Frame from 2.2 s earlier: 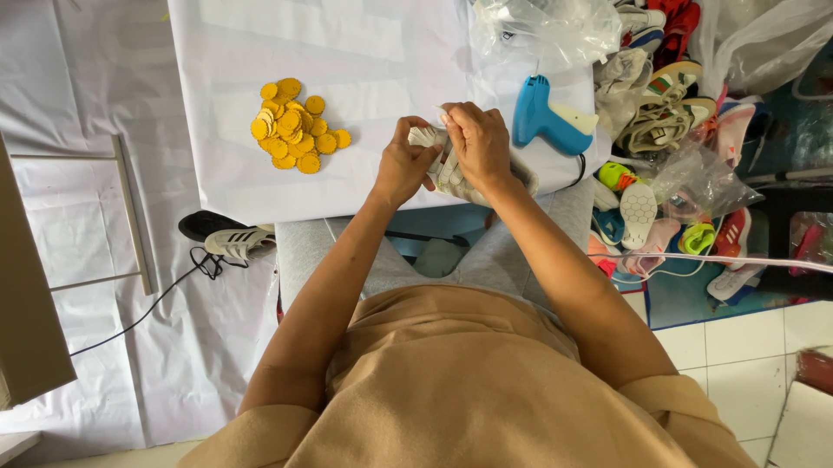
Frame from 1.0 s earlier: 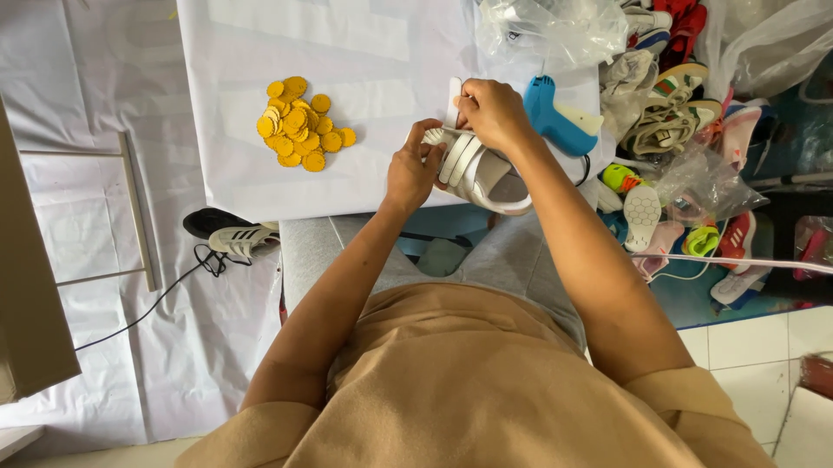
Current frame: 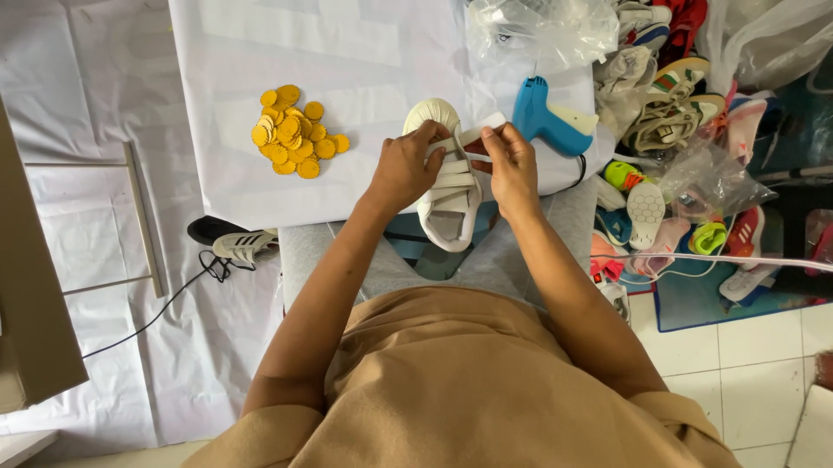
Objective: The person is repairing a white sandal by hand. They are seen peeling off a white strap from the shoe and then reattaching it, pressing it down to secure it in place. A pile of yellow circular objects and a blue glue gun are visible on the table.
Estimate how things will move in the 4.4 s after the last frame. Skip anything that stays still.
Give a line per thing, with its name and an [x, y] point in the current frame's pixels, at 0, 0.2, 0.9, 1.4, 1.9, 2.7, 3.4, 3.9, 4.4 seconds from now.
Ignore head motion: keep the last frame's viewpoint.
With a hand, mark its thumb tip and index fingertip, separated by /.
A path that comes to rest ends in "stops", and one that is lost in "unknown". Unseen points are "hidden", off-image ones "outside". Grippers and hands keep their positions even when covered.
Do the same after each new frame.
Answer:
white shoe with velcro straps: [445, 175] [443, 177] [439, 184] stops
left hand: [441, 153]/[445, 138] [439, 154]/[442, 139] [430, 150]/[431, 144] [419, 153]/[424, 144] [411, 156]/[423, 142] [412, 159]/[429, 138] [407, 170]/[421, 144] [405, 172]/[421, 147] [402, 179]/[405, 150]
right hand: [485, 129]/[476, 136] [466, 142]/[466, 140] [453, 157]/[435, 143] [455, 158]/[431, 146] [456, 155]/[433, 148] [456, 155]/[434, 150] [452, 158]/[434, 152] [451, 159]/[433, 151] [453, 152]/[442, 138]

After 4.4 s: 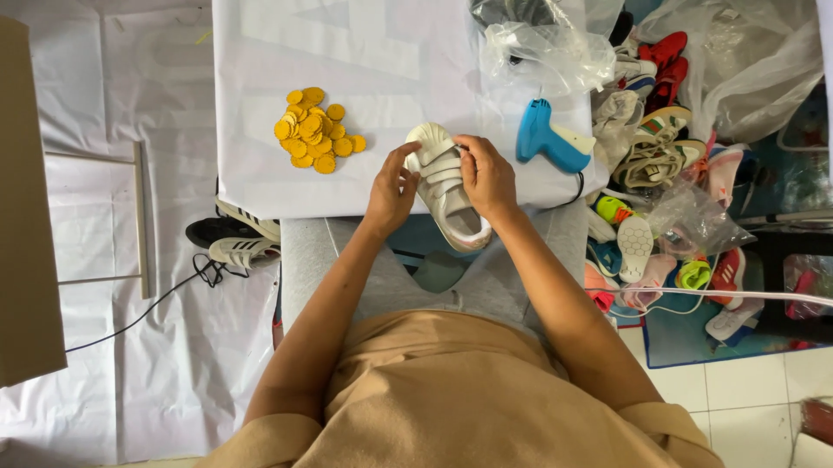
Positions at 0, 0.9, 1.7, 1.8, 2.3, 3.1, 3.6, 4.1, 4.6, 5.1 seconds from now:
left hand: [413, 176]/[419, 148] [421, 168]/[424, 160] [448, 119]/[449, 114] [447, 122]/[447, 108] [441, 163]/[458, 147] [443, 171]/[444, 164] [438, 128]/[456, 129] [443, 144]/[438, 128] [451, 156]/[450, 155] [456, 164]/[451, 155]
right hand: [465, 152]/[454, 140] [460, 168]/[469, 147] [452, 163]/[461, 133] [450, 160]/[461, 133] [462, 154]/[465, 134] [481, 141]/[469, 134] [463, 163]/[461, 142] [474, 151]/[465, 151] stops

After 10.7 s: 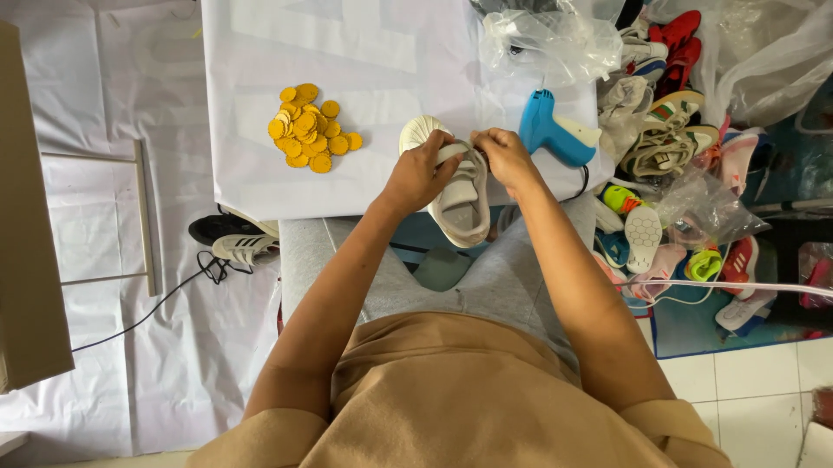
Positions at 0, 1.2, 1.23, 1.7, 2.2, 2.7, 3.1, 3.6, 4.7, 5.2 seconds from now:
left hand: [459, 159]/[452, 146] [447, 153]/[449, 146] [448, 154]/[449, 145] [453, 158]/[451, 144] [459, 165]/[451, 136] [459, 165]/[469, 142] [457, 166]/[457, 137] [455, 163]/[448, 142] [460, 164]/[453, 151] [459, 166]/[457, 145]
right hand: [471, 135]/[467, 146] [484, 128]/[484, 127] [487, 127]/[487, 125] [469, 141]/[469, 146] [484, 140]/[483, 146] [490, 137]/[485, 141] [490, 131]/[484, 134] [478, 149]/[472, 156] [478, 139]/[474, 148] [474, 140]/[475, 151]

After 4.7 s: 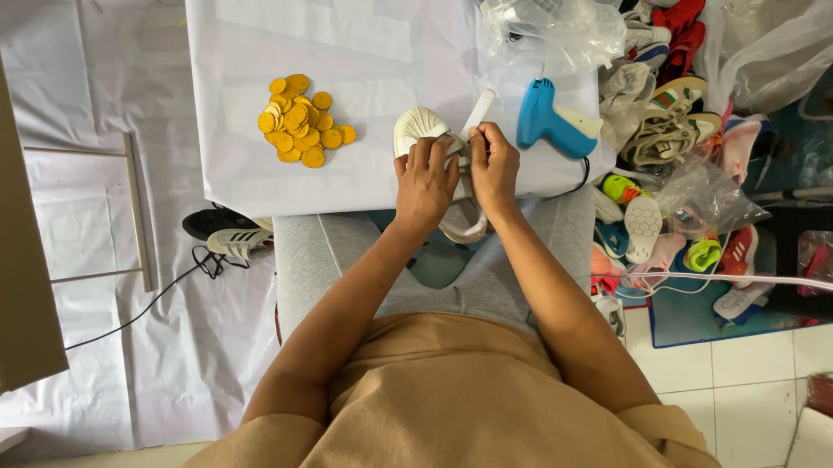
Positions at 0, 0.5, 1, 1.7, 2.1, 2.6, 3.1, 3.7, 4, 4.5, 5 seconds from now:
left hand: [457, 159]/[449, 145] [456, 160]/[453, 139] [455, 160]/[461, 141] [453, 159]/[460, 135] [455, 152]/[456, 137] [458, 129]/[455, 126] [454, 125]/[451, 127] [450, 128]/[451, 129] [452, 126]/[454, 128] [450, 130]/[451, 131] [448, 139]/[445, 140]
right hand: [475, 132]/[471, 141] [471, 133]/[472, 144] [484, 131]/[481, 144] [473, 133]/[473, 143] [466, 145]/[463, 138] [466, 148]/[466, 133] [465, 152]/[462, 143] [466, 154]/[462, 143] [463, 152]/[453, 142] [462, 156]/[457, 142] [463, 157]/[464, 142]

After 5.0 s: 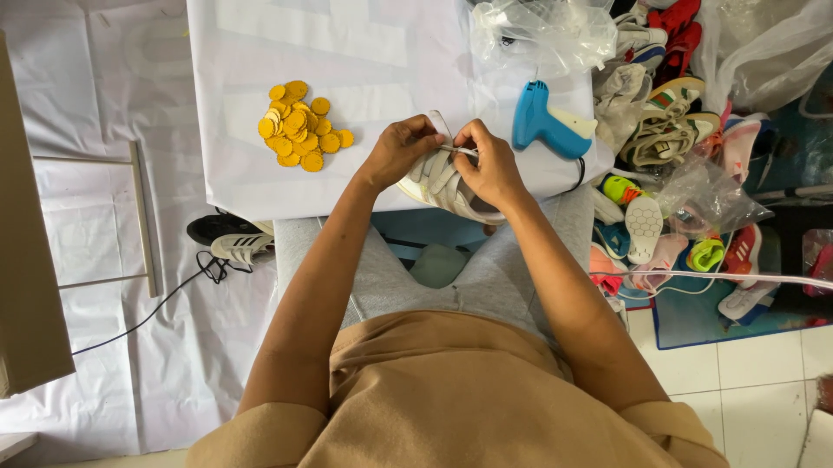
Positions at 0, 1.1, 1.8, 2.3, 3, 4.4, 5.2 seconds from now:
right hand: [457, 158]/[459, 144] [434, 177]/[452, 164] [441, 167]/[450, 166] [452, 168]/[451, 167] [449, 165]/[445, 153] [447, 164]/[457, 149] [455, 154]/[454, 143]

